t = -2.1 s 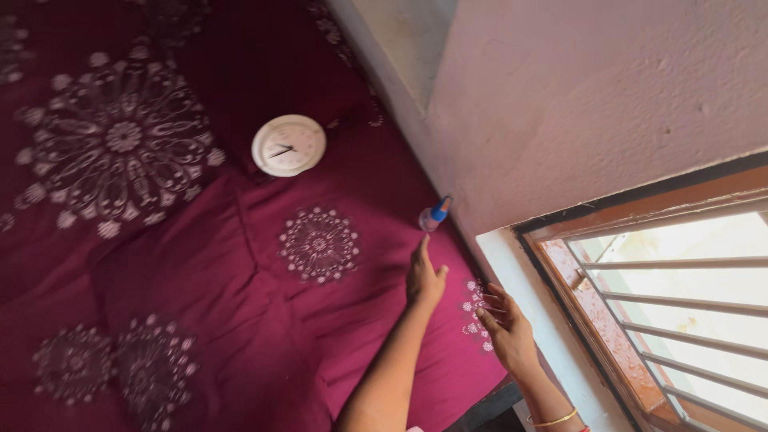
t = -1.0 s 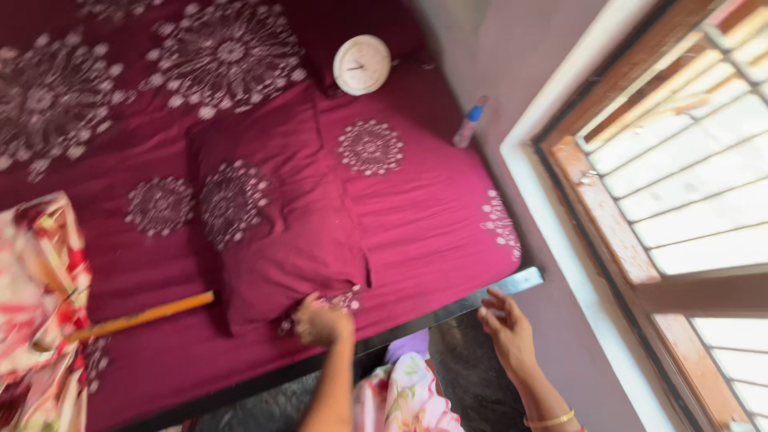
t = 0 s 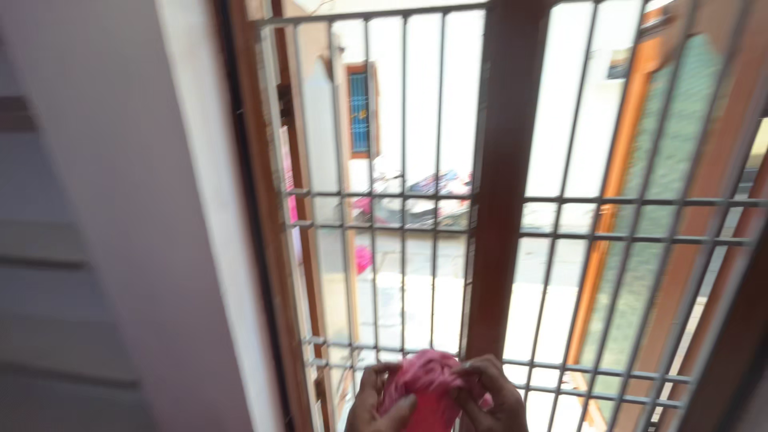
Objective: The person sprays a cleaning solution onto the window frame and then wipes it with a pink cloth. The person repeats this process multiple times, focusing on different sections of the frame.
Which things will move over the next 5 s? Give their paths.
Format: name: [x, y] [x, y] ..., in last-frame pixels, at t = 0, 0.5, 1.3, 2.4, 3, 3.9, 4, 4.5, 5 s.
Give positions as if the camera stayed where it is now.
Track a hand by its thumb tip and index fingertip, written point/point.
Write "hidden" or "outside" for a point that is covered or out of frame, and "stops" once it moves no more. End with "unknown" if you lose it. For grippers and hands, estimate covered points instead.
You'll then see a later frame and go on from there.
pink cloth: [427, 386] [487, 196] [471, 303] [477, 194] [474, 63] outside outside [466, 226] outside
left hand: [411, 398]/[400, 366] [471, 199]/[468, 169] [474, 322]/[465, 296] [459, 215]/[450, 182] [446, 90]/[431, 57] outside outside [462, 207]/[456, 200] outside
right hand: [450, 389]/[455, 369] [497, 214]/[507, 195] [484, 324]/[488, 303] [466, 216]/[466, 197] [437, 81]/[441, 56] outside outside [462, 224]/[465, 217] outside

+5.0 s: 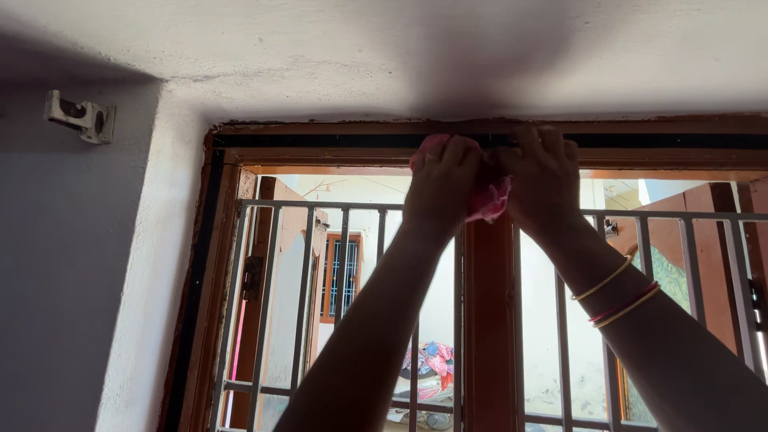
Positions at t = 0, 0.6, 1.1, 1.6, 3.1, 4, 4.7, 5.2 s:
pink cloth: [480, 190] [470, 247] [414, 140] [417, 149] [242, 232] [250, 241] outside outside
left hand: [479, 189]/[481, 140] [451, 210]/[452, 194] [408, 146]/[415, 129] [401, 145]/[410, 130] [225, 211]/[221, 195] [224, 228]/[223, 213] outside [182, 423]/[177, 390]
right hand: [486, 166]/[495, 154] [464, 216]/[469, 200] [429, 142]/[434, 137] [428, 136]/[431, 137] [241, 196]/[223, 180] [241, 206]/[226, 196] outside [194, 406]/[199, 396]

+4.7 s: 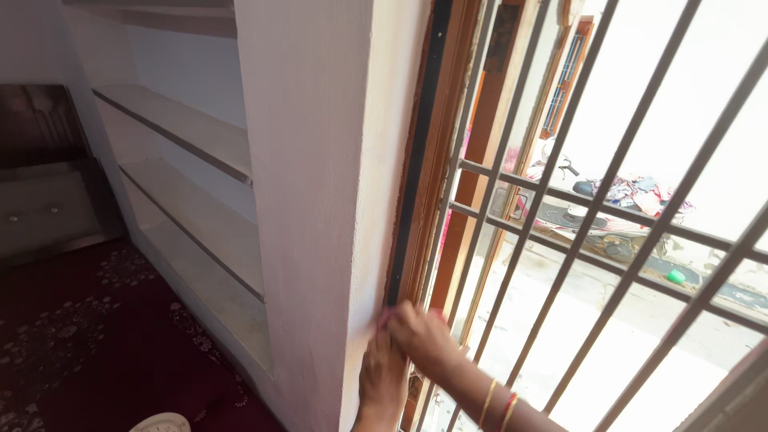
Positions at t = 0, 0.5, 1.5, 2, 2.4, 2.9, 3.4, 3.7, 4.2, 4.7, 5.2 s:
pink cloth: [386, 319] [459, 172] [521, 93] outside outside [510, 138] [480, 140] outside [483, 3] [423, 205] [376, 357]
left hand: [392, 351]/[393, 314] [444, 146]/[443, 112] [524, 114]/[505, 62] outside outside [511, 171]/[503, 150] [479, 142]/[464, 128] outside [476, 80]/[489, 44] [410, 251]/[412, 226] [379, 381]/[380, 365]
right hand: [399, 334]/[394, 323] [455, 133]/[460, 125] [531, 98]/[534, 89] outside outside [525, 156]/[533, 158] [500, 128]/[515, 122] outside [491, 43]/[507, 19] [421, 229]/[423, 221] [389, 382]/[393, 369]

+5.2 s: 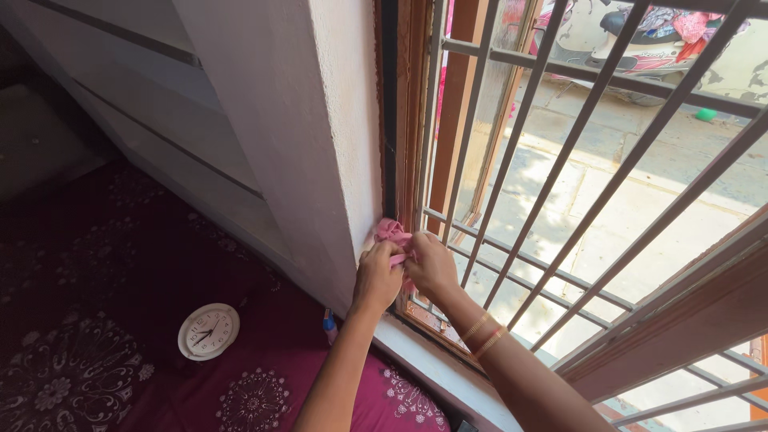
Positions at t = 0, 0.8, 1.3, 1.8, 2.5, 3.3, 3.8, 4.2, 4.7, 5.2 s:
pink cloth: [394, 239] [422, 125] [417, 282] [403, 248] [411, 282] [400, 308] [413, 307] [399, 308] [400, 323] [411, 310]
left hand: [400, 260]/[398, 246] [428, 158]/[428, 128] [408, 295]/[409, 283] [404, 262]/[397, 251] [411, 294]/[404, 288] [405, 323]/[398, 317] [415, 320]/[413, 314] [396, 314]/[392, 313] [400, 333]/[403, 329] [403, 316]/[400, 316]
right hand: [409, 259]/[412, 247] [431, 150]/[437, 127] [418, 299]/[420, 287] [410, 256]/[404, 242] [412, 288]/[410, 281] [412, 328]/[407, 309] [424, 326]/[420, 313] [395, 311]/[410, 287] [409, 337]/[402, 312] [422, 322]/[413, 306]

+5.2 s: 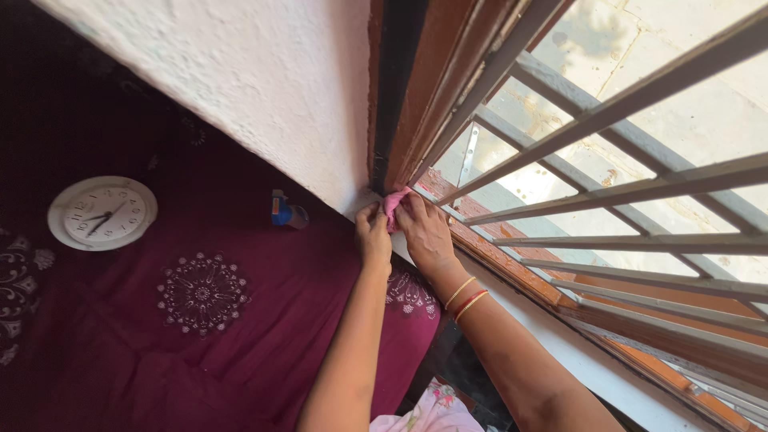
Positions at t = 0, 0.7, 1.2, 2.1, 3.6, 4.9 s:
pink cloth: [395, 204] [465, 250] [509, 288] [472, 297] [455, 159] hidden
left hand: [384, 208]/[379, 206] [448, 261]/[442, 251] [497, 304]/[492, 293] [475, 303]/[466, 300] [450, 220]/[436, 175] unknown
right hand: [409, 227]/[398, 204] [453, 273]/[469, 245] [496, 311]/[509, 288] [475, 317]/[475, 292] [439, 175]/[442, 160] unknown

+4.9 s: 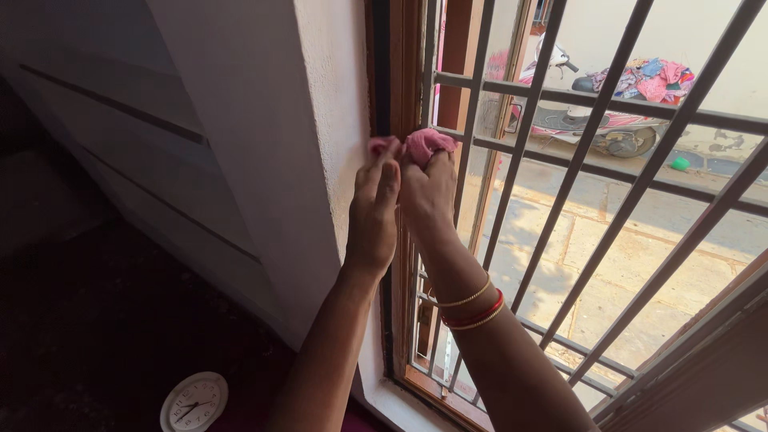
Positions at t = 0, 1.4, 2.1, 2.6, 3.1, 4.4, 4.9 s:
pink cloth: [420, 146] outside outside outside outside outside outside
left hand: [383, 177]/[391, 154] outside/[426, 3] outside outside [523, 6]/outside [512, 14]/outside [514, 16]/outside
right hand: [404, 164]/[416, 159] outside outside [414, 15]/outside outside outside outside

